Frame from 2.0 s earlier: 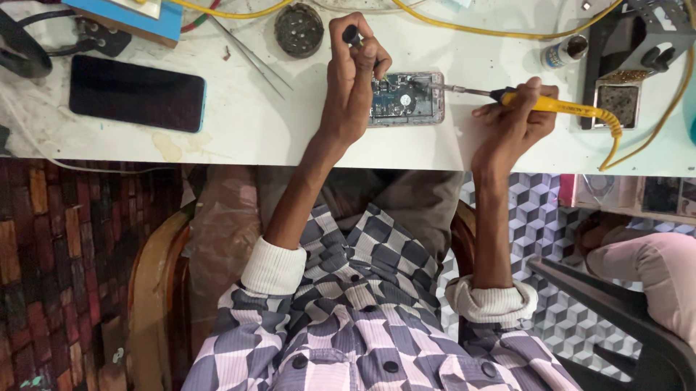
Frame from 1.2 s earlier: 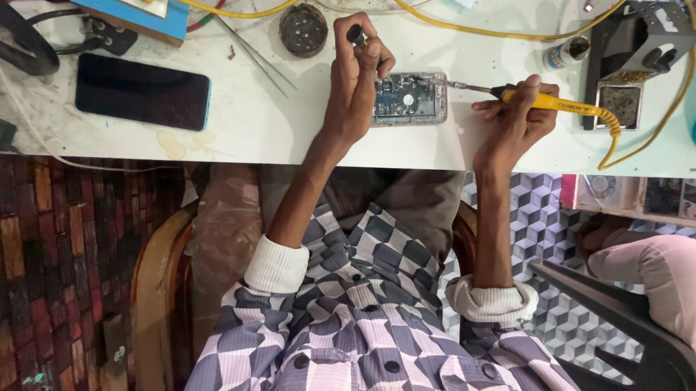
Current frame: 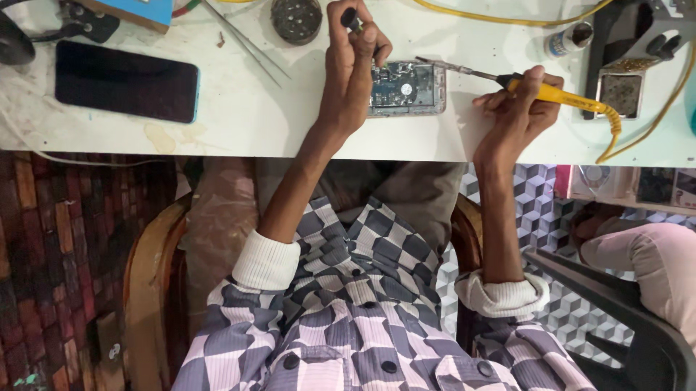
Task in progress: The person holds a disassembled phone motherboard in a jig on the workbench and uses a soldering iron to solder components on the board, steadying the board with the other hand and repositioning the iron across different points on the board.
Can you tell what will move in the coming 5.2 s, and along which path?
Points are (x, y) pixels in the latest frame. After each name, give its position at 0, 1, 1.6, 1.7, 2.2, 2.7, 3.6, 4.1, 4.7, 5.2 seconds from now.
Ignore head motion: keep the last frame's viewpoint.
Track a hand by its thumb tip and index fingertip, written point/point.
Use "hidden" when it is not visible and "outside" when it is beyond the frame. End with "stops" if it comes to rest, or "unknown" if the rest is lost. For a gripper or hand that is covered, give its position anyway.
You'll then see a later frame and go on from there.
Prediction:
small black-capped screwdriver: (355, 27) (359, 28) (365, 27) (366, 27) (368, 27) (365, 26) (368, 24) stops
left hand: (369, 31)/(370, 13) (370, 30)/(374, 16) (375, 31)/(379, 9) (377, 30)/(378, 5) (379, 28)/(381, 5) (378, 29)/(376, 4) (381, 28)/(383, 5) (383, 27)/(385, 10) stops

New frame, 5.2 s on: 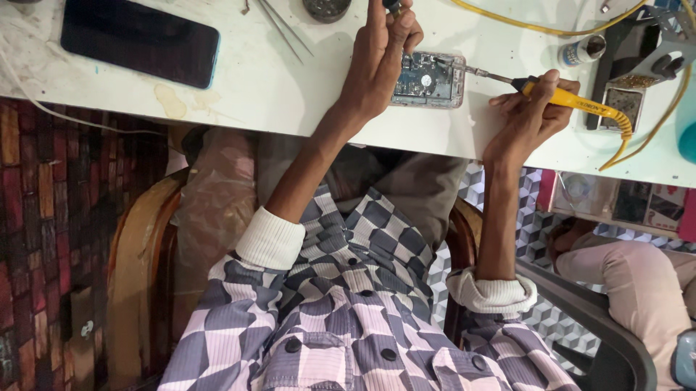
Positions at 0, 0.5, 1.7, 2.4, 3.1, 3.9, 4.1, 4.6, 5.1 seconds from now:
yellow soldering iron: (539, 91) (538, 91) (533, 101) (531, 102) (525, 102) (539, 101) (545, 98) (532, 100) (527, 99)
left hand: (409, 13)/outside (402, 14)/(408, 1) (404, 12)/outside (406, 12)/outside (398, 11)/outside (403, 6)/outside (403, 13)/outside (406, 14)/outside (405, 17)/outside
right hand: (559, 76)/(539, 92) (555, 75)/(538, 85) (548, 88)/(528, 90) (534, 93)/(528, 87) (526, 93)/(522, 85) (564, 93)/(533, 85) (567, 88)/(540, 88) (550, 86)/(526, 96) (547, 87)/(527, 96)

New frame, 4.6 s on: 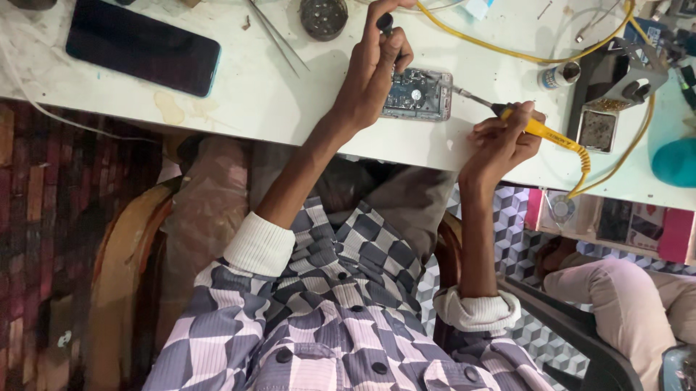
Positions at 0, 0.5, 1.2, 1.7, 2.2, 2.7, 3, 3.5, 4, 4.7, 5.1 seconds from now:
left hand: (397, 35)/(409, 8) (396, 38)/(403, 7) (398, 39)/outside (400, 41)/(401, 3) (398, 35)/(404, 6) (396, 41)/(410, 4) (397, 40)/(409, 9) (397, 38)/(405, 11) (399, 40)/(399, 4) (396, 39)/(404, 10) (394, 37)/(394, 3)

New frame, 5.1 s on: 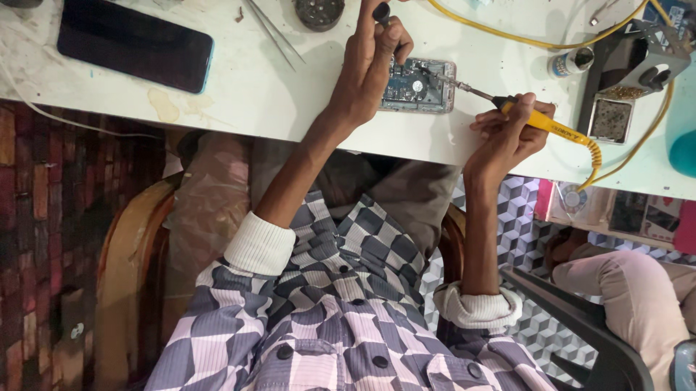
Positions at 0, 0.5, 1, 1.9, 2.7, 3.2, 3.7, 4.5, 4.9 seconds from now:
left hand: (395, 26)/outside (394, 30)/outside (391, 27)/outside (390, 31)/(401, 3) (391, 28)/outside (390, 27)/outside (390, 28)/outside (389, 29)/(400, 1) (391, 29)/outside

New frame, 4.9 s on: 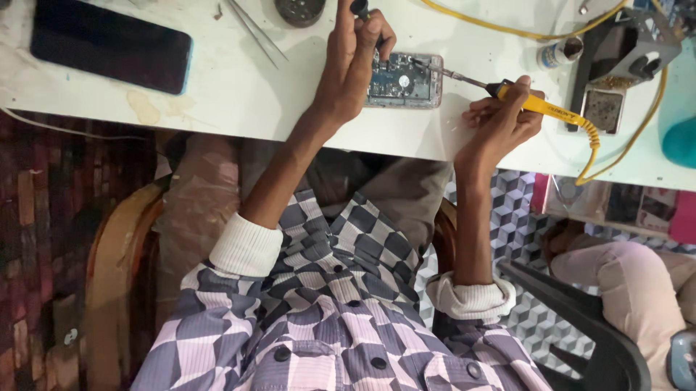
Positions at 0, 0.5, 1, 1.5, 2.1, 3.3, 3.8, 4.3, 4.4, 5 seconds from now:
yellow soldering iron: (513, 97) (523, 60) (526, 16) (522, 31) (528, 16) (522, 95) (517, 94) stops
left hand: (375, 23)/outside (368, 21)/outside (367, 26)/(378, 1) (368, 24)/(381, 1) stops
right hand: (529, 80)/(508, 97) (537, 40)/(523, 65) (539, 2)/(536, 7) (534, 15)/(529, 33) outside/(533, 10) (542, 81)/(523, 90) (536, 81)/(515, 91) (534, 79)/(513, 89) stops

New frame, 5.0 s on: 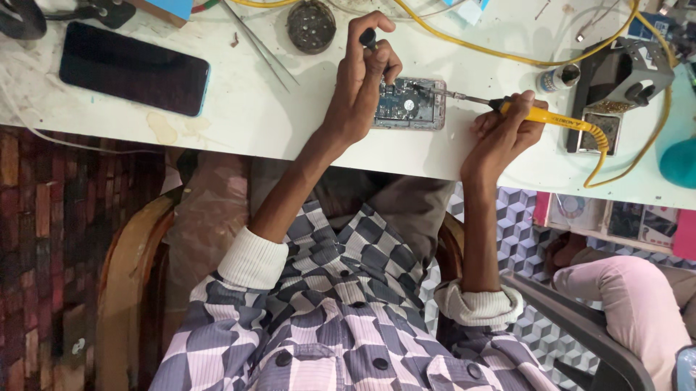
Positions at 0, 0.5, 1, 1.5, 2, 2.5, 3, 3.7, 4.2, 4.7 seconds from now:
yellow soldering iron: (515, 111) (520, 110) (520, 109) (520, 111) (515, 111) (499, 109) (492, 106) (499, 105) (494, 106) (506, 108)
small black-capped screwdriver: (372, 45) (371, 44) (374, 43) (372, 41) (371, 46) (362, 53) (356, 51) (354, 50) (355, 47) (357, 45)
left hand: (380, 51)/(392, 28) (379, 50)/(390, 26) (379, 50)/(391, 28) (382, 49)/(392, 26) (379, 50)/(389, 30) (374, 54)/(379, 38) (369, 51)/(372, 38) (364, 48)/(369, 31) (366, 47)/(370, 30) (369, 44)/(376, 29)
right hand: (533, 96)/(515, 107) (537, 98)/(518, 108) (536, 98)/(520, 107) (538, 99)/(517, 111) (531, 97)/(513, 107) (513, 96)/(496, 106) (504, 95)/(489, 105) (513, 93)/(499, 103) (507, 93)/(494, 105) (522, 96)/(500, 105)

